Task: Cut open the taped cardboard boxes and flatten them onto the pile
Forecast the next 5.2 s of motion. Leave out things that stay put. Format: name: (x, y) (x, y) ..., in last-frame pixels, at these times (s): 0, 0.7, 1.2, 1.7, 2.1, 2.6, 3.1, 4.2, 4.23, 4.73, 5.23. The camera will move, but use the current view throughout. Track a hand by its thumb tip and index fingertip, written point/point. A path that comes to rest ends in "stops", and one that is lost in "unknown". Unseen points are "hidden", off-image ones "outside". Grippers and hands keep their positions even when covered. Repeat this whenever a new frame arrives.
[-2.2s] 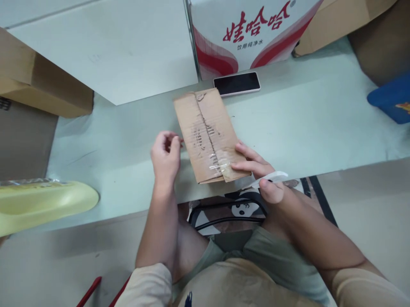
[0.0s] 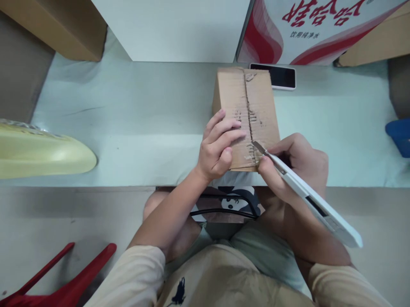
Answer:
white utility knife: (307, 196) (287, 202) (289, 202) (302, 213) (304, 211) (330, 226) (316, 218) (326, 233) (326, 233) (340, 229) (347, 181)
left hand: (229, 150)/(245, 136) (229, 150)/(245, 137) (229, 150)/(245, 136) (229, 152)/(245, 137) (228, 152)/(245, 138) (229, 152)/(244, 137) (230, 151)/(245, 136) (230, 153)/(245, 137) (230, 153)/(245, 137) (230, 152)/(246, 137) (263, 176)/(251, 135)
right hand: (261, 160)/(272, 160) (259, 162)/(265, 167) (259, 161)/(265, 166) (265, 167)/(279, 182) (264, 167)/(274, 178) (271, 173)/(283, 187) (268, 169)/(279, 180) (271, 178)/(283, 193) (271, 178)/(283, 193) (274, 185)/(288, 198) (306, 167)/(316, 176)

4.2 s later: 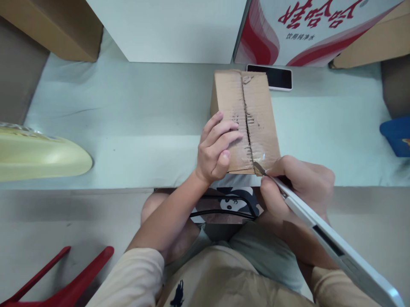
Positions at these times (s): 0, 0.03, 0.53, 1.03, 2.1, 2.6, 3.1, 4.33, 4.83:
small brown cardboard box with tape at one end: (245, 121) (245, 121) (246, 121) (249, 120) (247, 105) (225, 118) (245, 169) stops
white utility knife: (324, 234) (324, 234) (337, 229) (340, 181) (320, 166) (372, 157) (354, 151) (323, 148) (320, 147)
left hand: (228, 154)/(243, 138) (227, 154)/(243, 139) (227, 153)/(243, 138) (260, 177)/(249, 137) (224, 136)/(214, 114) (164, 95)/(171, 117) (204, 115)/(208, 127) (209, 132)/(213, 133) (210, 136)/(218, 142)
right hand: (269, 179)/(281, 194) (269, 179)/(281, 194) (272, 186)/(286, 199) (303, 168)/(313, 176) (310, 147)/(278, 147) (356, 127)/(337, 130) (341, 118)/(329, 124) (313, 119)/(308, 129) (310, 120)/(308, 128)

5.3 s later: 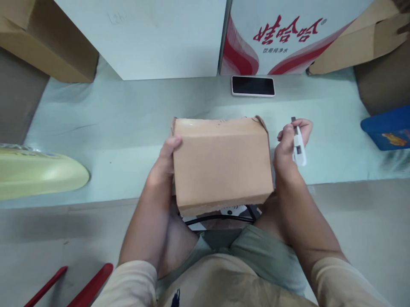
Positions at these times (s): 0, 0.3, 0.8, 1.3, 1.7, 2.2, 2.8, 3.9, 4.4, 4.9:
small brown cardboard box with tape at one end: (222, 165) (195, 128) (200, 125) (209, 136) (205, 118) (210, 119) (194, 122) (223, 156) (220, 154) (215, 155)
white utility knife: (299, 143) (260, 147) (238, 158) stops
left hand: (179, 129)/(189, 128) (136, 113)/(150, 125) (138, 114)/(158, 121) (151, 117)/(161, 125) (142, 121)/(164, 118) (151, 125)/(174, 122) (123, 122)/(143, 135) unknown
right hand: (286, 126)/(289, 127) (259, 141)/(262, 135) (256, 138)/(267, 118) (261, 134)/(260, 128) (230, 157)/(233, 146) (216, 159)/(221, 163) (289, 121)/(281, 119) (277, 134)/(269, 114) (278, 139)/(274, 115) (266, 130)/(272, 116)

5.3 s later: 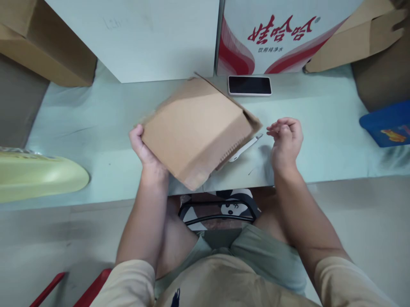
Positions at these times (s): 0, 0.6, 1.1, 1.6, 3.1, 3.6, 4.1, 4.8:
small brown cardboard box with tape at one end: (197, 130) (215, 103) (221, 106) (219, 105) (190, 112) (203, 97) outside (350, 36)
left hand: (140, 123)/(155, 119) (181, 133)/(172, 120) (199, 141)/(191, 129) (195, 141)/(183, 120) (142, 112)/(162, 111) (125, 120)/(146, 116) (168, 126)/(156, 127) (154, 128)/(148, 127)
right hand: (279, 124)/(274, 124) (229, 152)/(237, 129) (249, 151)/(247, 120) (274, 131)/(254, 134) (276, 125)/(270, 122) (277, 138)/(267, 139) outside (295, 113)/(302, 112)

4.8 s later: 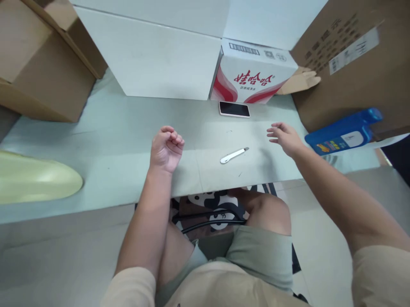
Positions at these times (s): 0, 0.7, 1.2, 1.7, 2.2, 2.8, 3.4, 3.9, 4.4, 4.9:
white utility knife: (234, 155) (234, 155) (234, 155) (234, 155) (234, 155) (234, 155) (234, 155) (234, 155) (234, 155) (251, 150)
small brown cardboard box with tape across the middle: (46, 75) (46, 75) (54, 70) (199, 132) (204, 153) (188, 148) (197, 126) (207, 143) (198, 145) (210, 147)
left hand: (174, 132)/(168, 131) (68, 147)/(78, 147) (45, 152)/(73, 147) (39, 160)/(72, 163) (173, 120)/(173, 114) (157, 134)/(159, 123) (160, 128)/(177, 142) unknown
right hand: (268, 129)/(273, 129) (63, 114)/(63, 107) (65, 100)/(52, 89) (204, 145)/(213, 141) (235, 174)/(227, 160) (238, 140)/(227, 147) (229, 159)/(224, 132) (229, 150)/(220, 140) (231, 150)/(227, 151) (249, 148)/(244, 148)

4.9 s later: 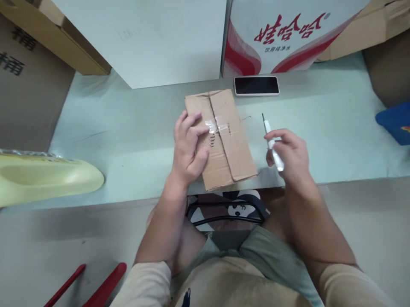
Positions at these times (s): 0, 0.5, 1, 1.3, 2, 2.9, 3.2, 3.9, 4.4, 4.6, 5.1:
white utility knife: (273, 145) (324, 151) (260, 158) (254, 157) (249, 155) (258, 172) (280, 170) (327, 166) (283, 145) (271, 149) (260, 145)
small brown cardboard box with tape across the middle: (221, 139) (226, 140) (214, 142) (212, 142) (214, 141) (215, 142) (219, 139) (223, 133) (212, 132) (194, 120) (204, 123)
left hand: (207, 150)/(209, 131) (212, 154)/(215, 130) (204, 155)/(211, 134) (202, 157)/(210, 135) (204, 156)/(211, 136) (204, 156)/(210, 137) (206, 156)/(211, 135) (231, 165)/(235, 164) (225, 182)/(223, 152) (209, 172)/(192, 134) (195, 158)/(185, 133)
right hand: (270, 143)/(264, 142) (324, 143)/(302, 144) (231, 146)/(231, 144) (225, 149)/(230, 147) (225, 151)/(225, 148) (230, 164)/(228, 165) unknown

